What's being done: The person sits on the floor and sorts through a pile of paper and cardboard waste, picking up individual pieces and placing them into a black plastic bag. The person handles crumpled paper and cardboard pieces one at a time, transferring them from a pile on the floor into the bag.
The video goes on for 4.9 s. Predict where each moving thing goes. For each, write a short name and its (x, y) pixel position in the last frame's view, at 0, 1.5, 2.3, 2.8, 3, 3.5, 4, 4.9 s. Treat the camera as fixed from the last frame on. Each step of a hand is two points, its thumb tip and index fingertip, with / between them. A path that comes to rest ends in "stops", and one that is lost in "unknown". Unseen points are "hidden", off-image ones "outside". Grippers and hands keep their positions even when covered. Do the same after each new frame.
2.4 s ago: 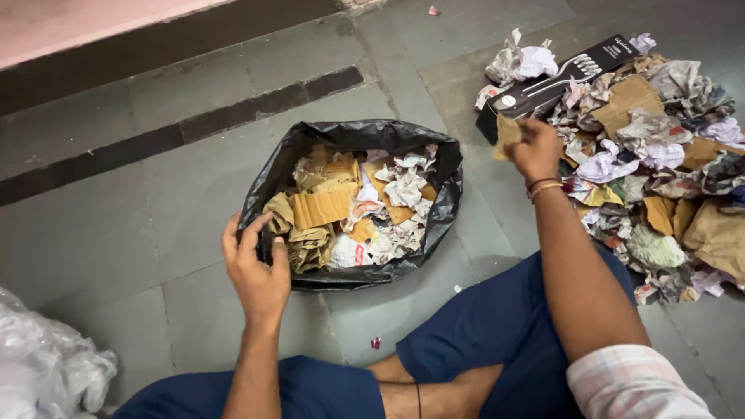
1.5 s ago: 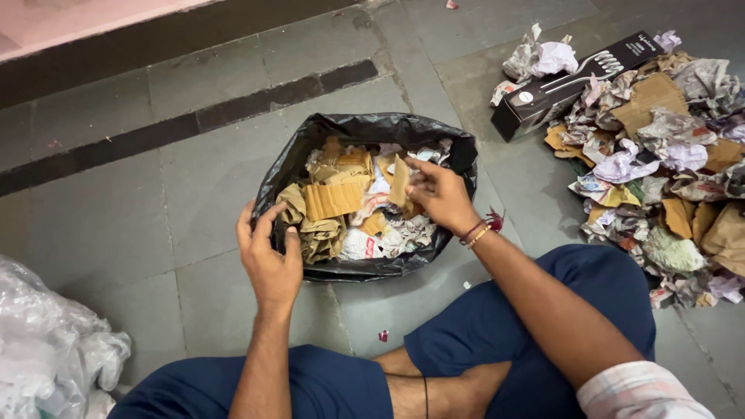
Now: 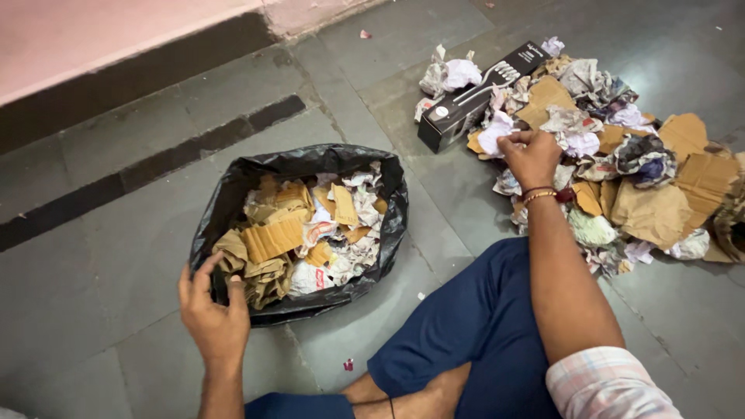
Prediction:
black plastic bag: (300, 233) (303, 233) (309, 231) (308, 228) (316, 228) (311, 238) (313, 233) (307, 233)
crumpled white paper: (496, 134) (424, 158) (314, 240) (331, 248) stops
left hand: (234, 279)/(217, 255) (232, 278)/(212, 251) (287, 267)/(276, 234) (325, 252)/(303, 216) (330, 252)/(309, 215) (389, 253)/(365, 209) (368, 241)/(362, 206) (310, 238)/(294, 199)
right hand: (502, 142)/(512, 140) (432, 151)/(435, 135) (327, 265)/(309, 235) (386, 204)/(387, 174) (393, 203)/(392, 172) (406, 222)/(379, 185) (416, 216)/(390, 181) (419, 209)/(395, 175)

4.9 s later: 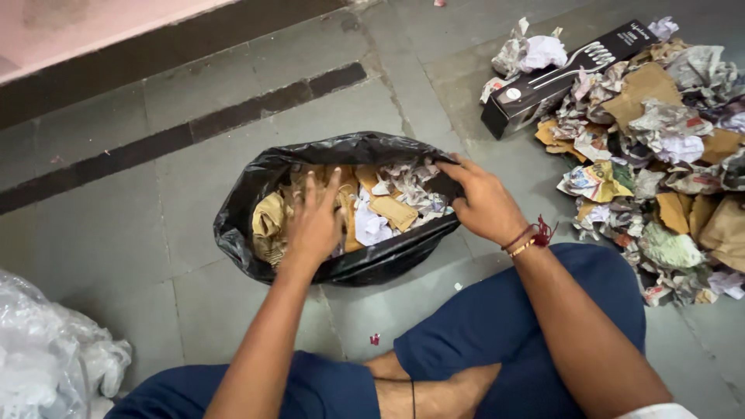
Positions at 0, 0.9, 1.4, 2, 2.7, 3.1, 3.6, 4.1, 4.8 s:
crumpled newspaper piece: (663, 120) (663, 120) (663, 120) (592, 97) (388, 190) (320, 213) (318, 227) stops
white paper ball: (681, 148) (681, 148) (681, 148) (681, 148) (681, 148) (681, 148) (681, 148) (606, 148) (501, 130)
square corrugated cardboard piece: (641, 93) (641, 93) (641, 93) (641, 93) (641, 93) (641, 93) (622, 93) (604, 101) (604, 101)
left hand: (346, 213)/(335, 172) (256, 238)/(220, 214) (249, 234)/(226, 211) (251, 229)/(230, 209) (250, 228)/(231, 211) (247, 227)/(226, 209) stops
right hand: (462, 199)/(441, 160) (463, 189)/(451, 152) (485, 155)/(482, 123) (588, 126)/(603, 119) (402, 200)/(401, 188) (369, 213)/(349, 194) (604, 126)/(649, 99) (594, 157)/(618, 141) (516, 140)/(500, 133)

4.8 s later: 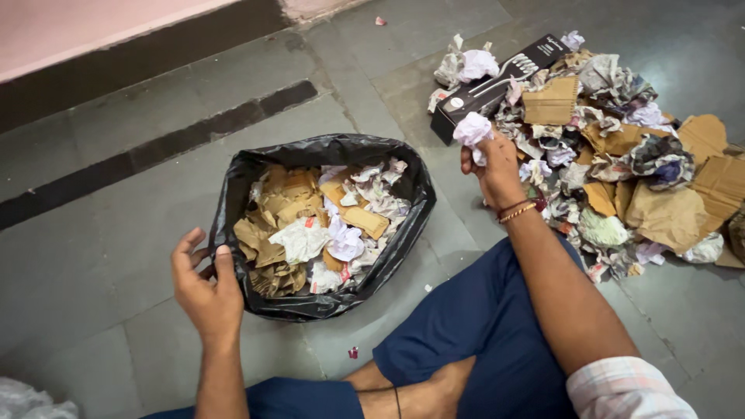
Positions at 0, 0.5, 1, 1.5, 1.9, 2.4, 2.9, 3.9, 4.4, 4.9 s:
white paper ball: (473, 132) (405, 170) (303, 216) (304, 219) (296, 217) (305, 222) stops
yellow-green printed paper: (542, 172) (542, 172) (542, 172) (542, 172) (542, 172) (508, 202) (500, 142) (505, 139) (486, 147) (489, 141)
left hand: (223, 249)/(199, 232) (228, 247)/(202, 232) (234, 248)/(219, 232) (226, 250)/(214, 239) (217, 250)/(206, 240) (213, 250)/(207, 240) (209, 252)/(200, 241) (224, 252)/(212, 241) stops
right hand: (480, 142)/(465, 137) (418, 183)/(414, 160) (308, 251)/(313, 215) (310, 263)/(304, 223) (309, 240)/(295, 215) (512, 201)/(514, 172) (510, 155)/(507, 153) (518, 124)/(503, 126) (479, 132)/(475, 117) (471, 152)/(477, 129)

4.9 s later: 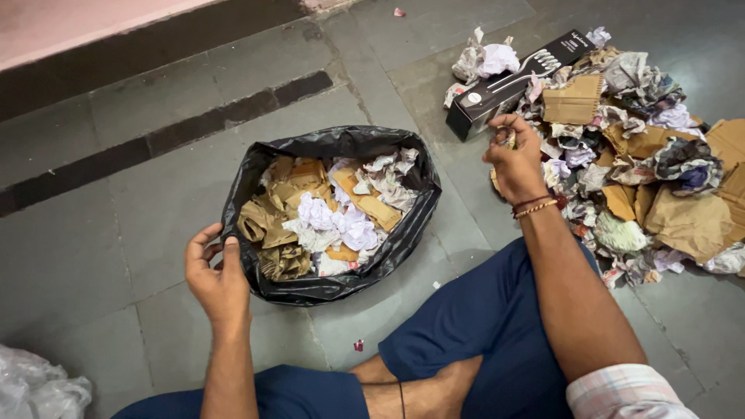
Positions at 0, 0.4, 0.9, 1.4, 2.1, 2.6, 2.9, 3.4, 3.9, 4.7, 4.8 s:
yellow-green printed paper: (506, 139) (499, 136) (483, 167) (353, 178) (327, 183) stops
torn cardboard strip: (507, 184) (507, 184) (507, 184) (507, 184) (508, 187) (479, 184) (478, 129) (462, 124) (347, 198) (360, 205) (360, 205)
right hand: (487, 149)/(495, 126) (500, 126)/(491, 123) (462, 148)/(477, 176) (370, 206)/(361, 151) (512, 185)/(521, 171) (479, 190)/(485, 176) (488, 141)/(485, 134) (459, 143)/(467, 133) (369, 191)/(367, 178) (434, 156)/(421, 136) (485, 136)/(481, 116)

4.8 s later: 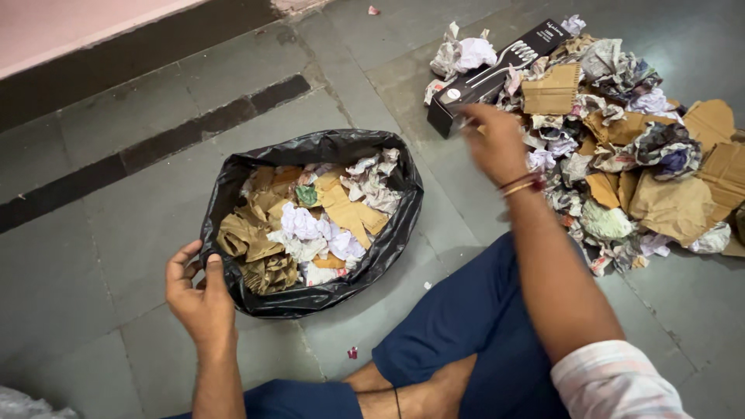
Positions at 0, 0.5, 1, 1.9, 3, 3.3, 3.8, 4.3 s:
blue-white paper scrap: (501, 172) (480, 170) (455, 140) (396, 165) (312, 199) stops
square corrugated cardboard piece: (549, 90) (549, 90) (549, 90) (549, 90) (549, 90) (551, 85) (542, 95) (484, 132)
right hand: (465, 133)/(460, 113) (483, 187)/(486, 160) (455, 144)/(447, 127) (395, 175)/(392, 150) (377, 181)/(372, 149) (510, 104)/(531, 76) (516, 126)/(549, 81) (506, 137)/(503, 129)

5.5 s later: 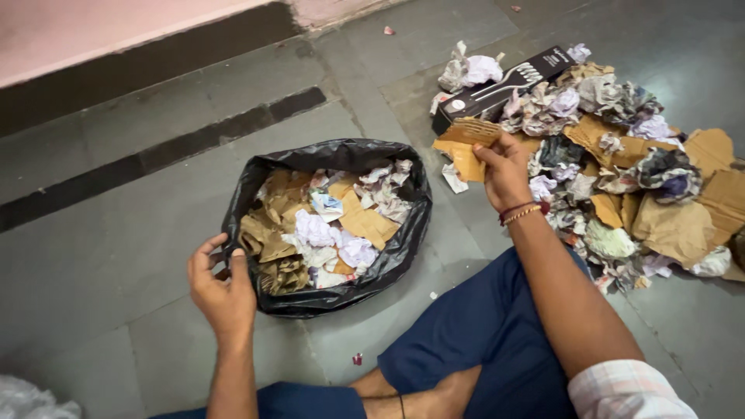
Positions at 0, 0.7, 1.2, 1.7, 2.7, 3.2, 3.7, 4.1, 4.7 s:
square corrugated cardboard piece: (469, 140) (314, 220) stops
small crumpled newspaper scrap: hidden (462, 158) (462, 158) (462, 158) (474, 145) (484, 157) (388, 176) (345, 196) (345, 199)
right hand: (476, 148)/(477, 133) (327, 246)/(310, 222) (370, 208)/(358, 200) (474, 143)/(481, 137) (486, 153)/(487, 135) (491, 144)/(491, 148) (418, 190)/(403, 176) (331, 246)/(334, 210) (413, 157)/(413, 147)

